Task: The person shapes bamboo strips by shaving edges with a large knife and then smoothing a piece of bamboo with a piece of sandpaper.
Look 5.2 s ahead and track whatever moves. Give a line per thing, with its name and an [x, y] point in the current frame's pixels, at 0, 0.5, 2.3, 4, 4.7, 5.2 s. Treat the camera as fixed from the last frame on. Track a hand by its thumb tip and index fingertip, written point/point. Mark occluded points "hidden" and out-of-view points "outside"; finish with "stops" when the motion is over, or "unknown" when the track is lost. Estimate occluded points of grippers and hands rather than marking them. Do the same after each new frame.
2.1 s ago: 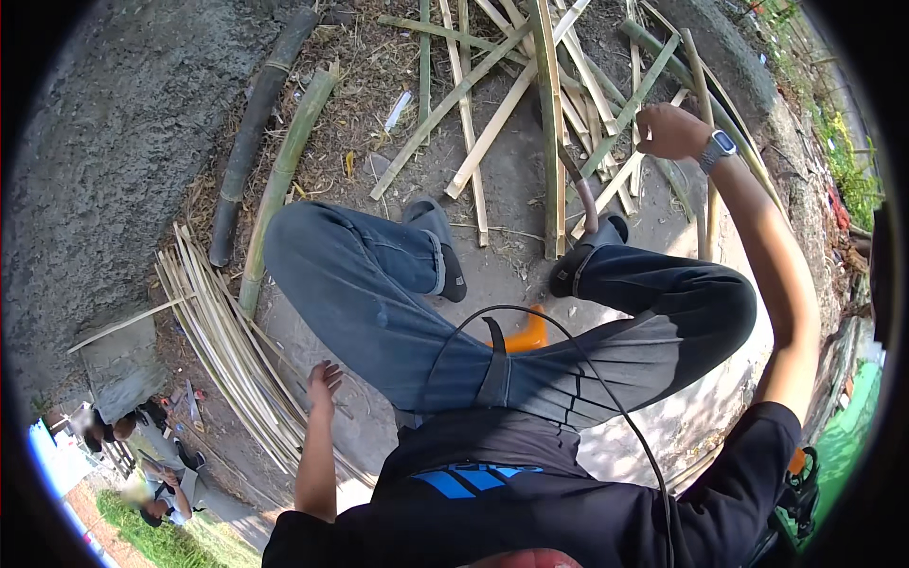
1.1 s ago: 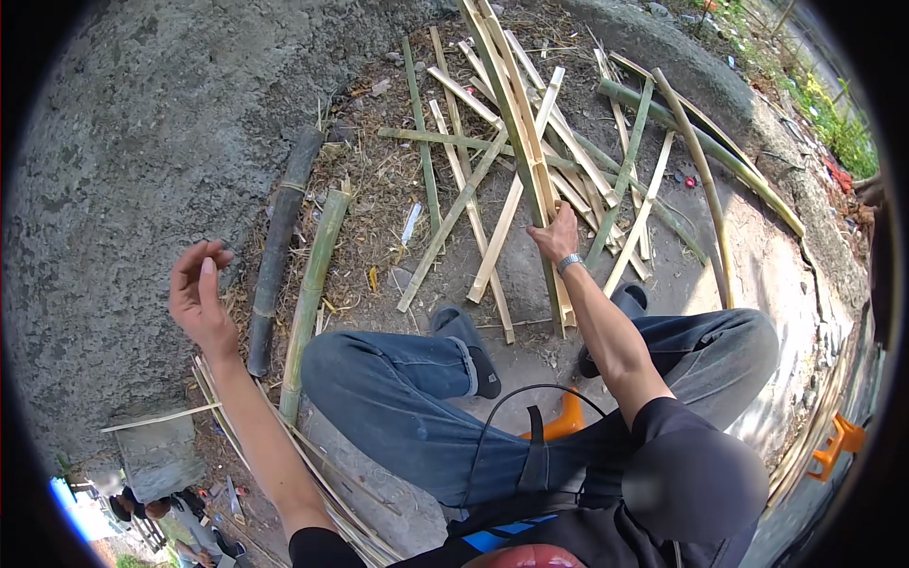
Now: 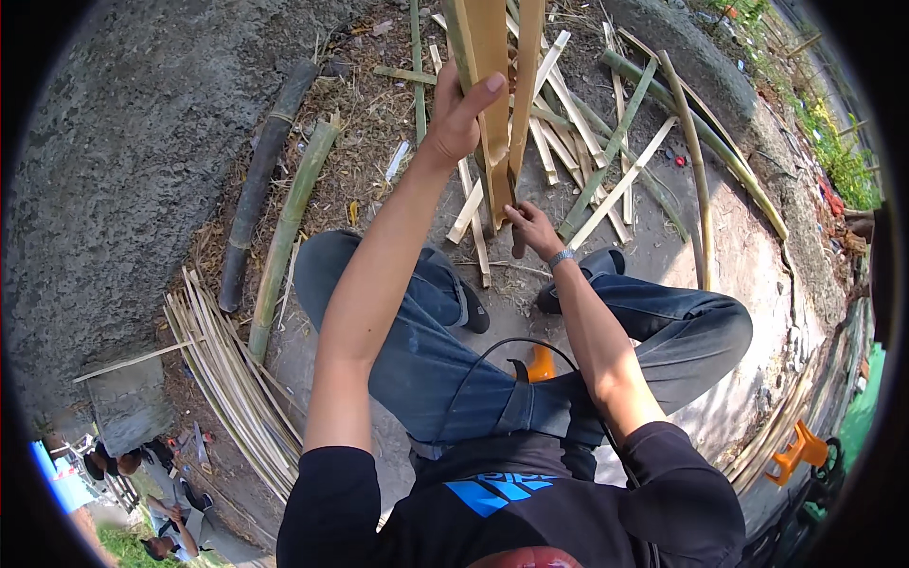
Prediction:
wide split bamboo section: [487, 78] [482, 112] [544, 77] hidden [503, 87] [506, 82]
large knife with wooden handle: [513, 196] [521, 211] [578, 111] [557, 171] [535, 231] [530, 217]
left hand: [501, 70]/[504, 54] [485, 89]/[485, 77] outside unknown
right hand: [506, 207]/[508, 215] [527, 241]/[536, 263] [570, 155]/[572, 178] [540, 210]/[545, 224] [532, 244]/[530, 272] [528, 243]/[524, 268]

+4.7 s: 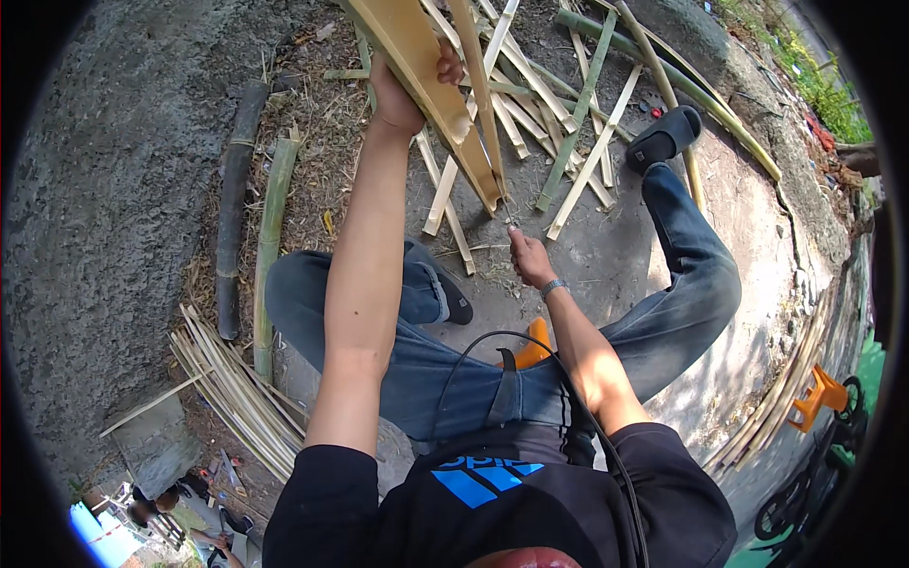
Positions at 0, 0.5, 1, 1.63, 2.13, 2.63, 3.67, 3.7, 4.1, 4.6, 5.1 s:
wide split bamboo section: [423, 78] [418, 73] [417, 86] [417, 99] [432, 89] [442, 114] [393, 112] [396, 106] [427, 49] outside outside
large knife with wooden handle: [507, 210] [498, 196] [487, 184] [498, 221] [491, 200] [492, 197] [493, 193] [496, 191] [563, 98] hidden hidden
left hand: [378, 32]/[441, 39] [364, 67]/[447, 39] unknown
right hand: [508, 223]/[511, 251] [503, 223]/[504, 249] [497, 213]/[506, 233] [501, 234]/[504, 255] [498, 225]/[501, 247] [505, 223]/[512, 239] [504, 222]/[507, 247] [505, 221]/[508, 247] [560, 155]/[549, 186] unknown

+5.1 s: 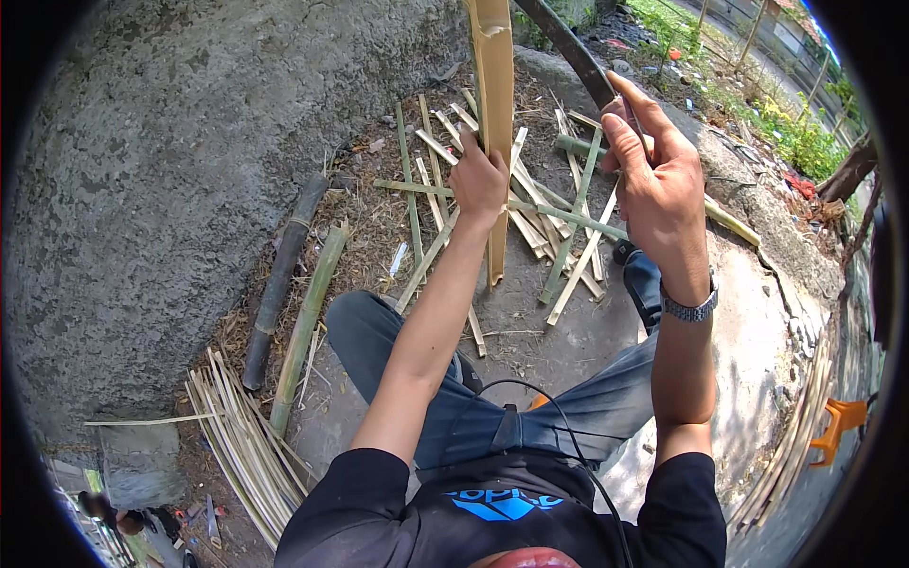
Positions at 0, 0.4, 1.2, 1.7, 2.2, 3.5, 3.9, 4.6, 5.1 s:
wide split bamboo section: [496, 121] [493, 123] [465, 124] [479, 170] [474, 174] [475, 175] [474, 171] [509, 132] [511, 133]
large knife with wooden handle: [585, 68] [707, 27] [681, 134] [595, 210] [590, 209] [590, 217] [587, 216] [616, 86] [604, 104]
left hand: [492, 144]/[476, 136] [486, 145]/[471, 136] [447, 119]/[438, 112] [432, 201]/[444, 168] [429, 206]/[438, 176] [435, 206]/[441, 181] [434, 201]/[439, 174] [488, 145]/[479, 124] [498, 148]/[485, 127]
right hand: [610, 118]/[612, 83] [706, 53]/[698, 17] [679, 204]/[677, 191] [602, 254]/[606, 245] [598, 255]/[602, 246] [598, 260]/[602, 253] [595, 261]/[600, 253] [624, 156]/[631, 124] [613, 185]/[622, 145]

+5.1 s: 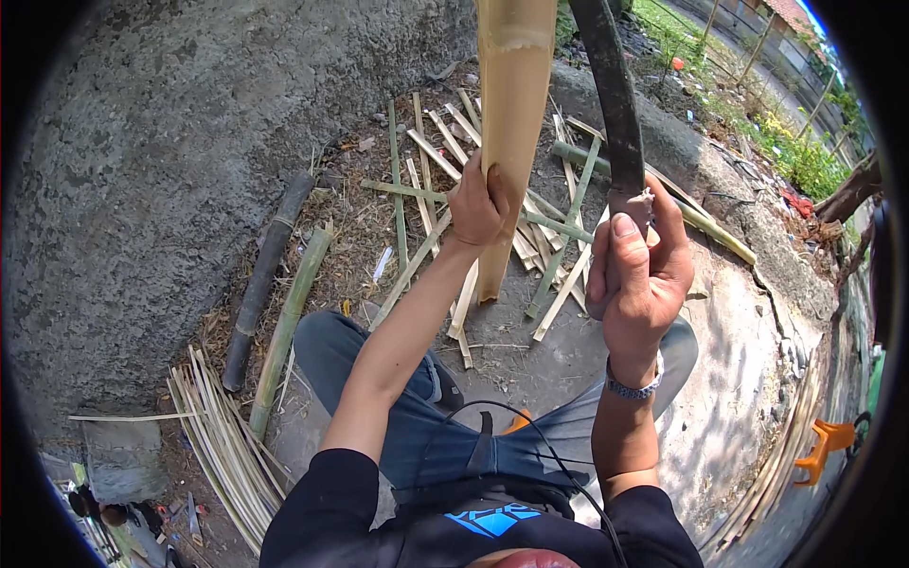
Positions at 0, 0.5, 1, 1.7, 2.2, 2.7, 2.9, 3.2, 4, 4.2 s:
wide split bamboo section: [508, 142] [507, 126] [512, 123] [517, 121] [500, 131] [520, 137] [494, 136] [494, 153] [492, 127] [490, 131]
large knife with wooden handle: [619, 121] [617, 112] [639, 85] [611, 81] [598, 100] [617, 108] [630, 87] [621, 88] [600, 91] [562, 101]
left hand: [493, 158]/[480, 134] [489, 156]/[479, 132] [496, 159]/[488, 127] [503, 166]/[489, 134] [489, 74]/[525, 116] [544, 124]/[545, 114] [502, 125]/[505, 98] [541, 20]/outside [469, 91]/[511, 116] [457, 91]/[496, 101]
right hand: [621, 217]/[635, 169] [624, 216]/[645, 164] [654, 182]/[674, 130] [620, 163]/[631, 118] [640, 176]/[601, 153] [637, 183]/[625, 180] [664, 160]/[672, 119] unknown

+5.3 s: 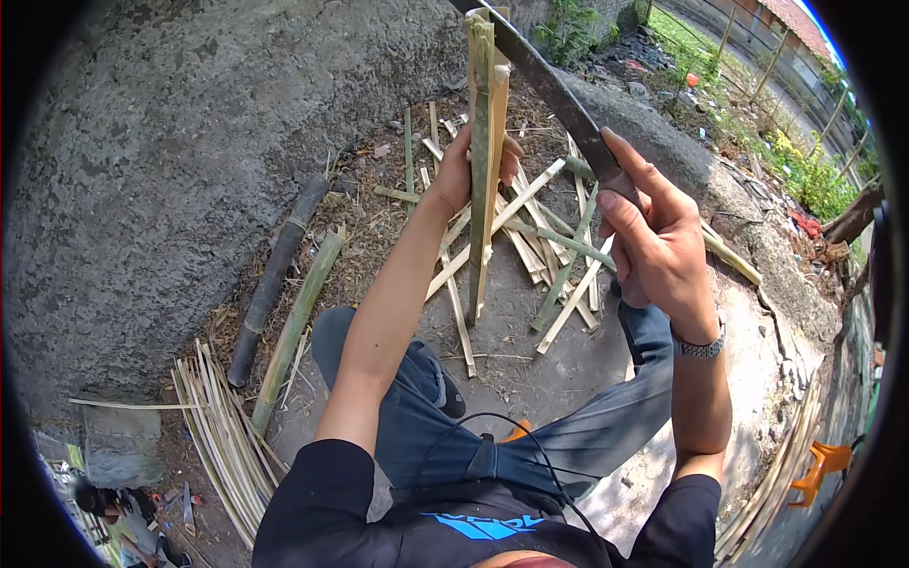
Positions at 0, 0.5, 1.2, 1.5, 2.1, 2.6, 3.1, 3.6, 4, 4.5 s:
wide split bamboo section: [486, 156] [468, 170] [497, 188] [485, 160] [460, 161] [478, 152] [489, 161] [472, 166] [520, 153] [501, 152]
large knife with wooden handle: [571, 114] [529, 131] [606, 131] [563, 124] [500, 131] [522, 127] [577, 124] [576, 111] [572, 162] [550, 173]
left hand: [469, 113]/[515, 135] [456, 124]/[493, 134] [479, 195]/[451, 149] [459, 109]/[512, 130] [429, 108]/[484, 131] [451, 122]/[491, 110] [483, 120]/[481, 116] [471, 160]/[460, 135] [513, 235]/[470, 183] [418, 61]/[442, 42]
right hand: [605, 199]/[605, 141] [545, 203]/[550, 145] [629, 188]/[633, 138] [602, 203]/[602, 152] [510, 211]/[517, 175] [529, 216]/[544, 180] [605, 167]/[625, 172] [626, 132]/[640, 174] [592, 198]/[605, 203] [571, 217]/[584, 222]

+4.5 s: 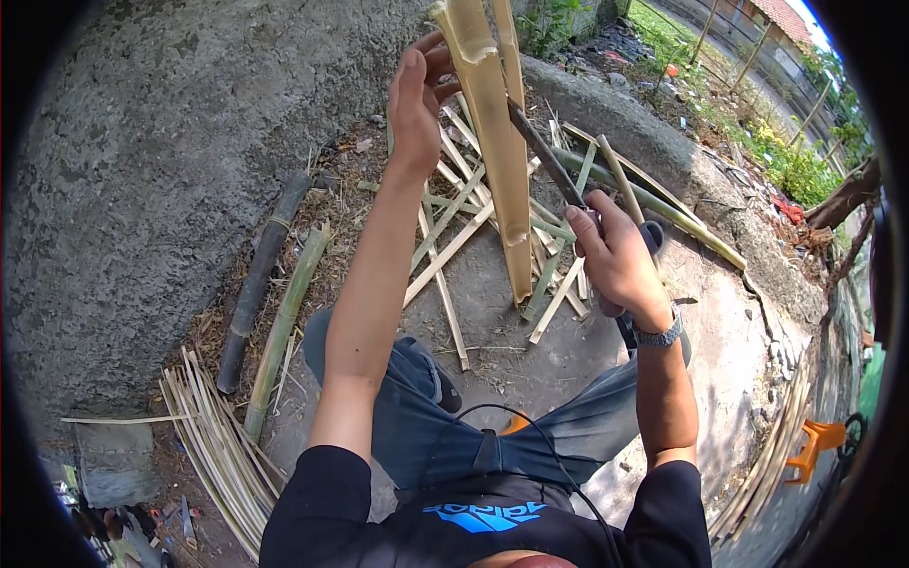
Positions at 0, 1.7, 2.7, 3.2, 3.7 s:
wide split bamboo section: [500, 142] hidden [458, 160] [465, 173] [471, 171]
large knife with wooden handle: [550, 163] [498, 165] [482, 211] [497, 226] [505, 222]
right hand: [573, 207]/[584, 212] [531, 212]/[534, 211] [501, 287]/[501, 314] [512, 273]/[514, 301] [513, 264]/[518, 286]

